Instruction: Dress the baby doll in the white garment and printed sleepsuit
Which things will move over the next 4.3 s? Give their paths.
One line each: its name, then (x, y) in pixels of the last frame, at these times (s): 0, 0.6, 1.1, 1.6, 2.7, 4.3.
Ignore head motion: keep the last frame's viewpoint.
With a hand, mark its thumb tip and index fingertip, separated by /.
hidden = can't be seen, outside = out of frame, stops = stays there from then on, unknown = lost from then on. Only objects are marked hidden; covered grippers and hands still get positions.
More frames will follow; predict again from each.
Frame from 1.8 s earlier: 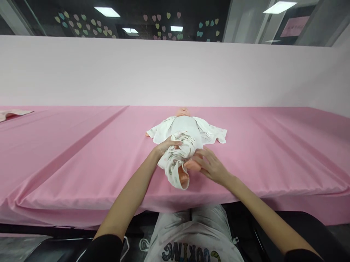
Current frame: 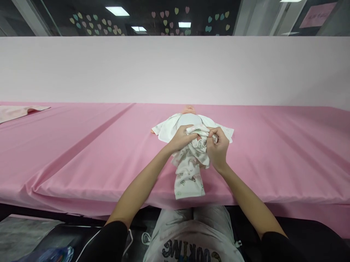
white printed baby pants: (192, 159) (191, 160) (191, 160) (193, 161) (193, 155) (191, 151)
left hand: (197, 136)/(198, 137) (195, 140)/(202, 133) (198, 141)/(203, 131) (200, 151)/(206, 136) (180, 129)/(180, 135) (179, 131)/(180, 130)
right hand: (212, 139)/(210, 139) (203, 147)/(206, 137) (209, 153)/(209, 137) (211, 151)/(207, 139) (204, 144)/(202, 139) (193, 137)/(192, 130)

